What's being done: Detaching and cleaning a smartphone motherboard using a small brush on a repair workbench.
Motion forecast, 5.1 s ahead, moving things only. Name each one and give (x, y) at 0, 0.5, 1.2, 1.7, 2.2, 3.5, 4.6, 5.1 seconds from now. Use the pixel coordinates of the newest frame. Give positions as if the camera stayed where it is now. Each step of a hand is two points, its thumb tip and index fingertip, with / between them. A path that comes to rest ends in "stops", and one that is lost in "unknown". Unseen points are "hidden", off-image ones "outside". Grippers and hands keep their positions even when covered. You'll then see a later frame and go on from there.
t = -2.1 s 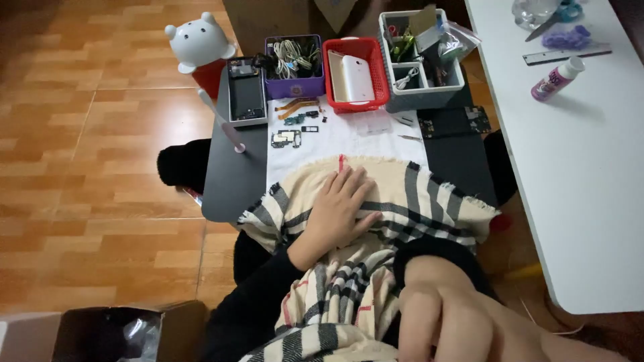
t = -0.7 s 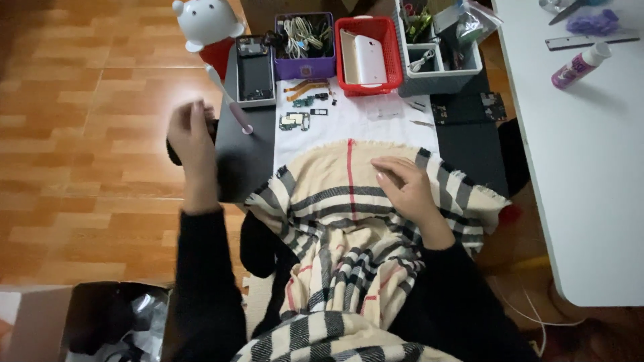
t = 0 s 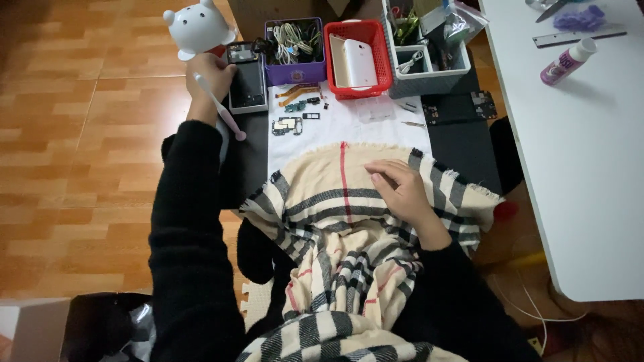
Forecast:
black smartphone frame: (247, 75) (214, 36) (336, 155) (355, 170) (359, 178) (365, 174) (362, 177) (361, 179)
pink and white toothbrush: (222, 110) (222, 110) (222, 110) (222, 110) (222, 110) (205, 127) (238, 105) (400, 167)
left hand: (235, 64)/(228, 72) (192, 28)/(188, 31) (324, 165)/(318, 164) (361, 189)/(346, 179) (263, 146)/(229, 130) (254, 126)/(230, 120) (286, 155)/(289, 161) (377, 211)/(375, 197)
right hand: (374, 175)/(365, 168) (373, 177)/(365, 169) (399, 170)/(387, 143) (364, 195)/(375, 148) (373, 202)/(374, 153) (376, 194)/(379, 154) (380, 180)/(383, 150) (401, 176)/(396, 155)

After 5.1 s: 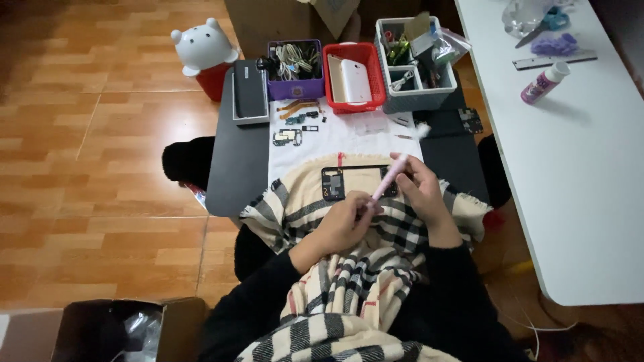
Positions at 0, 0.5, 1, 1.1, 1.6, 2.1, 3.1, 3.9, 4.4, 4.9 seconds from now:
black smartphone frame: (359, 183) (359, 183) (359, 183) (359, 183) (359, 183) (354, 175) (358, 173) (359, 173) (353, 168) (350, 160)
pink and white toothbrush: (396, 169) (414, 173) (418, 171) (419, 168) (453, 164) (444, 159) (441, 135) (395, 150) (389, 158) (370, 178)
left hand: (375, 212)/(373, 198) (367, 203)/(367, 184) (371, 197)/(374, 186) (371, 192)/(373, 186) (367, 196)/(365, 186) (345, 196)/(327, 155) (339, 201)/(328, 159) (347, 209)/(334, 166) (346, 200)/(328, 160) (339, 189)/(317, 151)
right hand: (397, 178)/(392, 160) (405, 176)/(401, 174) (410, 173)/(404, 172) (415, 170)/(407, 171) (459, 158)/(441, 163) (451, 155)/(434, 162) (438, 155)/(436, 136) (411, 170)/(405, 150) (405, 171)/(400, 157) (382, 189)/(377, 181)

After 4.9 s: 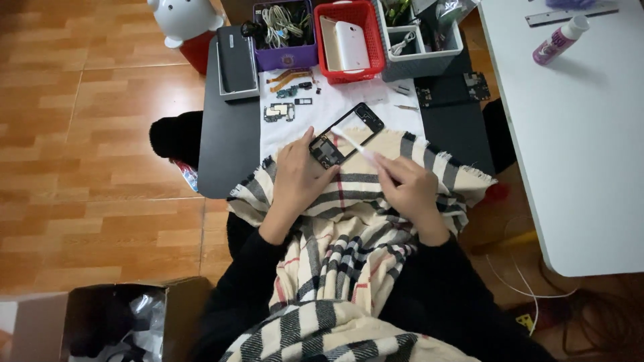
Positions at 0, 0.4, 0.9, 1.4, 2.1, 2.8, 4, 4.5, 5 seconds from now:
pink and white toothbrush: (367, 156) (353, 163) (352, 162) (357, 159) stops
right hand: (381, 166)/(376, 158) (370, 177)/(360, 167) (371, 176)/(361, 165) (371, 173)/(362, 161) stops

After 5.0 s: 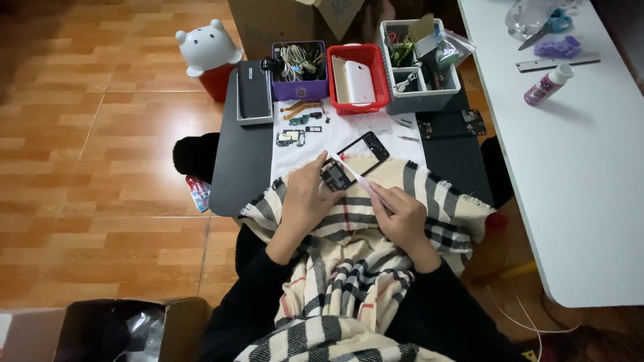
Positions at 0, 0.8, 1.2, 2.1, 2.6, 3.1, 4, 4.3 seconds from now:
pink and white toothbrush: (361, 180) (361, 180) (361, 180) (364, 180) (365, 193) (367, 185) stops

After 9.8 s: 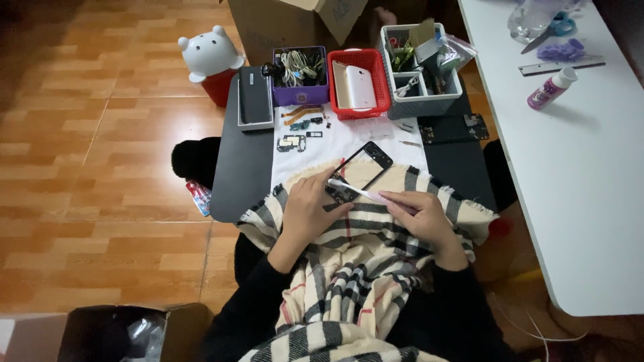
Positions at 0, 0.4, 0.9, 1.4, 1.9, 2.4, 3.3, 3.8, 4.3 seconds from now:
pink and white toothbrush: (371, 196) (372, 192) (372, 191) (370, 194) (370, 193) (374, 190) (382, 184) (384, 199) (384, 193)
right hand: (387, 203)/(379, 192) (389, 202)/(382, 190) (386, 199)/(379, 189) (384, 200)/(376, 190) (387, 202)/(379, 191) (389, 201)/(383, 186) (394, 195)/(390, 181) (403, 204)/(397, 190) (400, 203)/(395, 188)

